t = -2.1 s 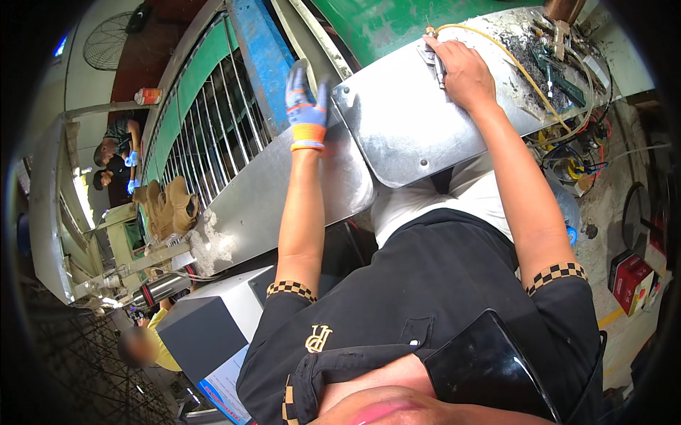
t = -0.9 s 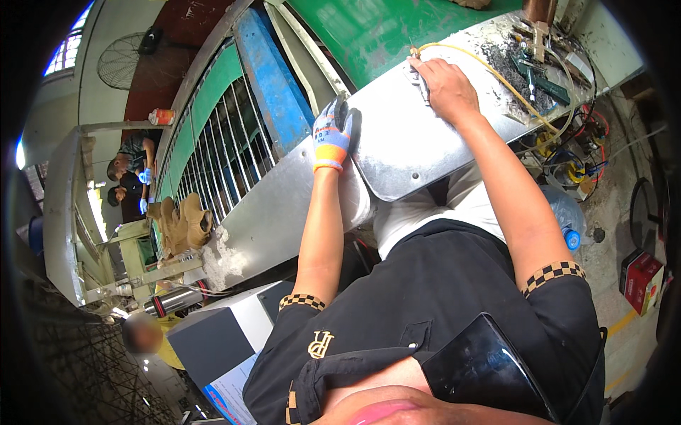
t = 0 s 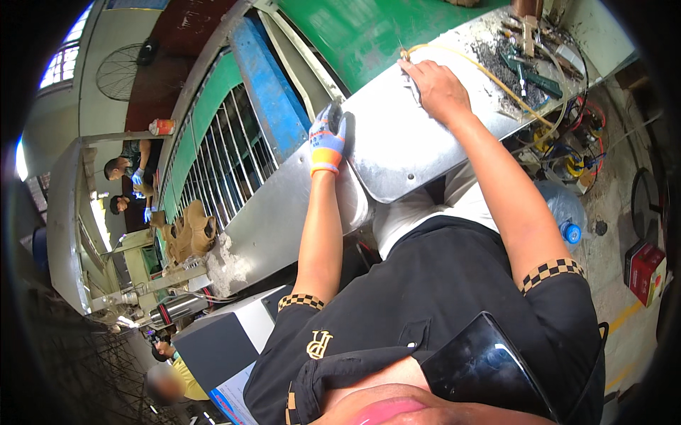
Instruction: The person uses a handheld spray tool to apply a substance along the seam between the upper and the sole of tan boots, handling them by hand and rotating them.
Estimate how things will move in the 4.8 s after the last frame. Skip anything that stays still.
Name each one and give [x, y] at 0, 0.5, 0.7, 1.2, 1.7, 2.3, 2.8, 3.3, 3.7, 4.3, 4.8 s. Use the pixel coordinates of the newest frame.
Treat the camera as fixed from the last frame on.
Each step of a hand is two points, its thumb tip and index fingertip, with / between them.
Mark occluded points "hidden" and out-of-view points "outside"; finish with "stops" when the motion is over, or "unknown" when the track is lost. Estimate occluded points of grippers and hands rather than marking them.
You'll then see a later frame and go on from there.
metal spray tool with yellow hose: [412, 78] [422, 88] [428, 89] [433, 87] [432, 90] [426, 88] [495, 111] [431, 144] [330, 129] [384, 146] [393, 168]
tan suede boot: [197, 231] [197, 231] [197, 231] [197, 221] [198, 223] [278, 202] [301, 218] [327, 194] [311, 184] [312, 156] [309, 169]
left hand: [343, 117]/[334, 104] [352, 126]/[338, 107] [309, 155]/[292, 137] [212, 223]/[198, 221] [201, 228]/[197, 237] [295, 254]/[291, 248] [305, 172]/[283, 144] [260, 170]/[222, 131] [268, 131]/[238, 93] [239, 109]/[235, 82] [219, 126]/[237, 102]
right hand: [423, 83]/[403, 63] [438, 93]/[414, 73] [441, 92]/[418, 71] [434, 92]/[417, 69] [437, 94]/[419, 68] [437, 92]/[418, 67] [489, 114]/[490, 85] [422, 158]/[405, 125] [317, 154]/[274, 113] [376, 157]/[357, 129] [391, 178]/[371, 153]

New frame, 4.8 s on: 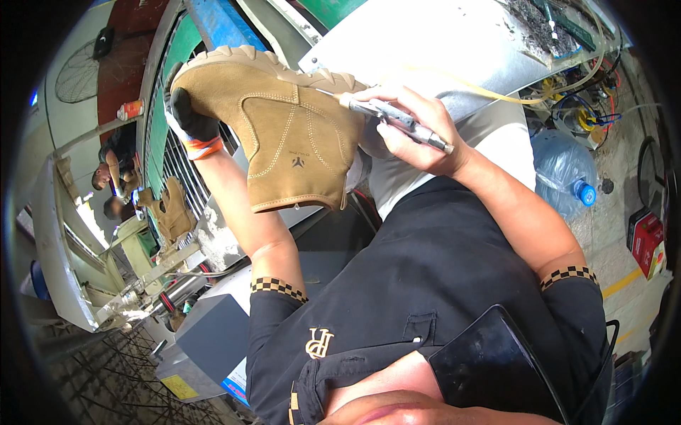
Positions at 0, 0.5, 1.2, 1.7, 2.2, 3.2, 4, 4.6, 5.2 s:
metal spray tool with yellow hose: [394, 117] [403, 120] [376, 124] [380, 141] [402, 152] [474, 130] [482, 47] [485, 29] [477, 28]
tan suede boot: [282, 127] [284, 136] [287, 154] [297, 147] [303, 135] [322, 141] [320, 144] hidden hidden
left hand: [168, 99]/[188, 64] [196, 136]/[226, 103] [276, 215]/[293, 203] [300, 214]/[330, 199] [321, 191]/[378, 175] [362, 127]/[460, 131] [248, 194]/[241, 163] unknown
right hand: [391, 130]/[362, 98] [396, 135]/[385, 104] [370, 132]/[354, 101] [376, 149]/[361, 116] [393, 162]/[376, 136] [455, 141]/[442, 111] [475, 57]/[469, 37] [475, 31]/[473, 1] [468, 35]/outside

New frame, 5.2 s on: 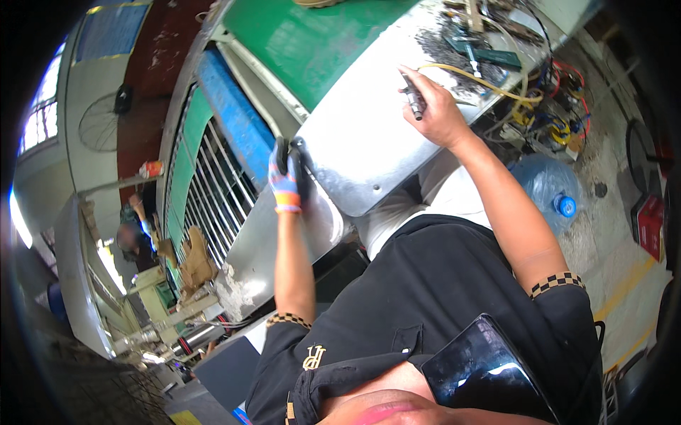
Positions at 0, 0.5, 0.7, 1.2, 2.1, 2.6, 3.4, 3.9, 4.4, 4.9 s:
metal spray tool with yellow hose: [412, 93] [403, 87] [405, 86] [410, 93] [335, 107] [338, 96] [333, 99] [334, 100] [337, 98] [345, 97]
left hand: [291, 150]/[278, 138] [370, 377]/[418, 340] [369, 386]/[427, 357] [374, 163]/[352, 129] [352, 149]/[339, 128] [353, 148]/[335, 127] [322, 135]/[314, 123] [320, 133]/[314, 122] [325, 137]/[318, 123] [329, 142]/[320, 127]
right hand: [407, 101]/[400, 65] [404, 99]/[393, 64] [401, 99]/[393, 63] [408, 102]/[402, 59] [353, 124]/[324, 93] [353, 117]/[333, 77] [348, 120]/[333, 75] [347, 120]/[332, 76] [346, 118]/[337, 72] [349, 121]/[343, 71]

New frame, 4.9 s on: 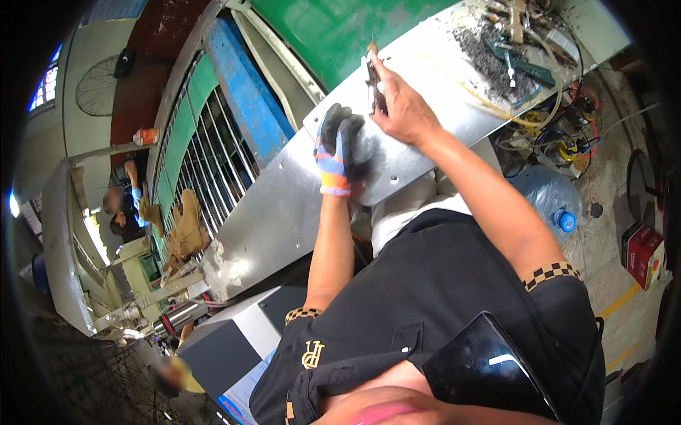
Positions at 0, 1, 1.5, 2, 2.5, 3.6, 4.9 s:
metal spray tool with yellow hose: [373, 81] [379, 86] [388, 72] [385, 66] [385, 67] [388, 64] [391, 66]
right hand: [372, 106]/[376, 54] [377, 104]/[376, 60] [383, 87]/[389, 49] [381, 79]/[387, 46] stops

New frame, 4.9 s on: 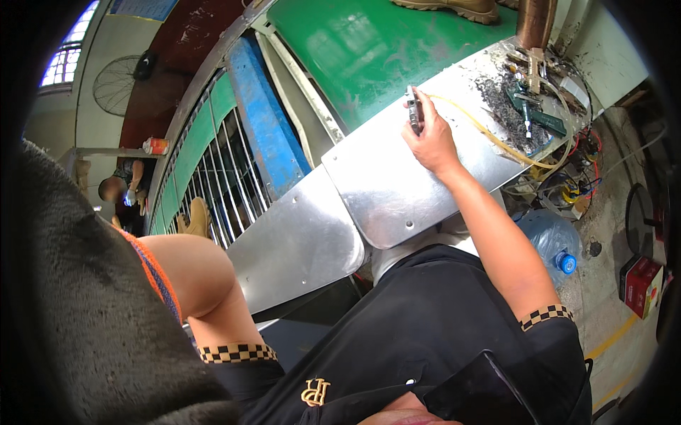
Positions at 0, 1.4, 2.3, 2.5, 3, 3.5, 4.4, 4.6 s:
metal spray tool with yellow hose: [414, 110] [353, 134] [359, 126] [375, 141] [412, 168] [312, 187] [365, 210] [373, 214]
tan suede boot: [197, 218] [200, 235] [276, 252] [282, 243] [258, 241] [304, 204] [290, 200] [287, 203]
left hand: [150, 344]/[71, 367] [186, 237]/[168, 248] [292, 299]/[278, 285] [296, 273]/[263, 238] [196, 266]/[163, 235] [242, 180]/[215, 139] [205, 155]/[220, 129] [202, 160]/[221, 138]
right hand: [407, 122]/[414, 89] [350, 145]/[348, 113] [352, 139]/[348, 112] [370, 160]/[364, 136] [397, 186]/[390, 154] [303, 206]/[271, 171] [355, 223]/[343, 191] [367, 228]/[355, 199]

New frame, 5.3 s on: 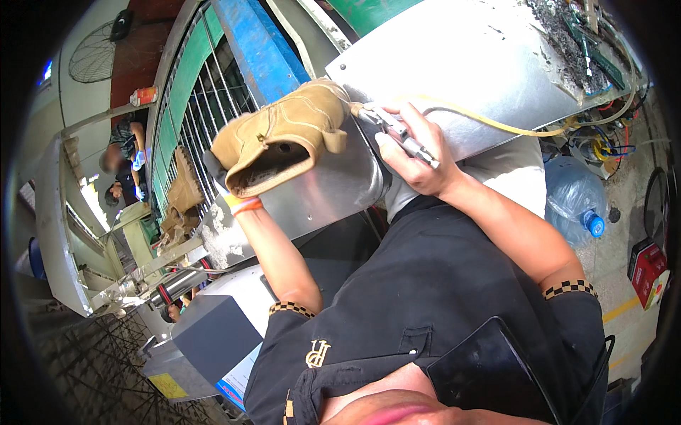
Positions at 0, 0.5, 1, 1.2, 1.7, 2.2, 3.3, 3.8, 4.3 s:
metal spray tool with yellow hose: [396, 130] [365, 141] [378, 152] [387, 154] [432, 162] [474, 132] [539, 100] [514, 28] [510, 26]
tan suede boot: [285, 136] [280, 153] [303, 142] [305, 135] [313, 135] [328, 142] [338, 152] [329, 128] hidden
left hand: [207, 152]/[230, 128] [262, 215]/[279, 200] [305, 212]/[341, 201] [315, 205]/[362, 195] [332, 189]/[390, 185] [370, 161]/[444, 170] [230, 204]/[218, 170] [225, 119]/[243, 97] unknown
right hand: [381, 142]/[374, 110] [357, 150]/[350, 118] [370, 161]/[359, 127] [377, 163]/[367, 129] [422, 174]/[408, 148] [461, 148]/[443, 130] [523, 102]/[519, 66] [503, 21]/outside [499, 23]/[503, 5]

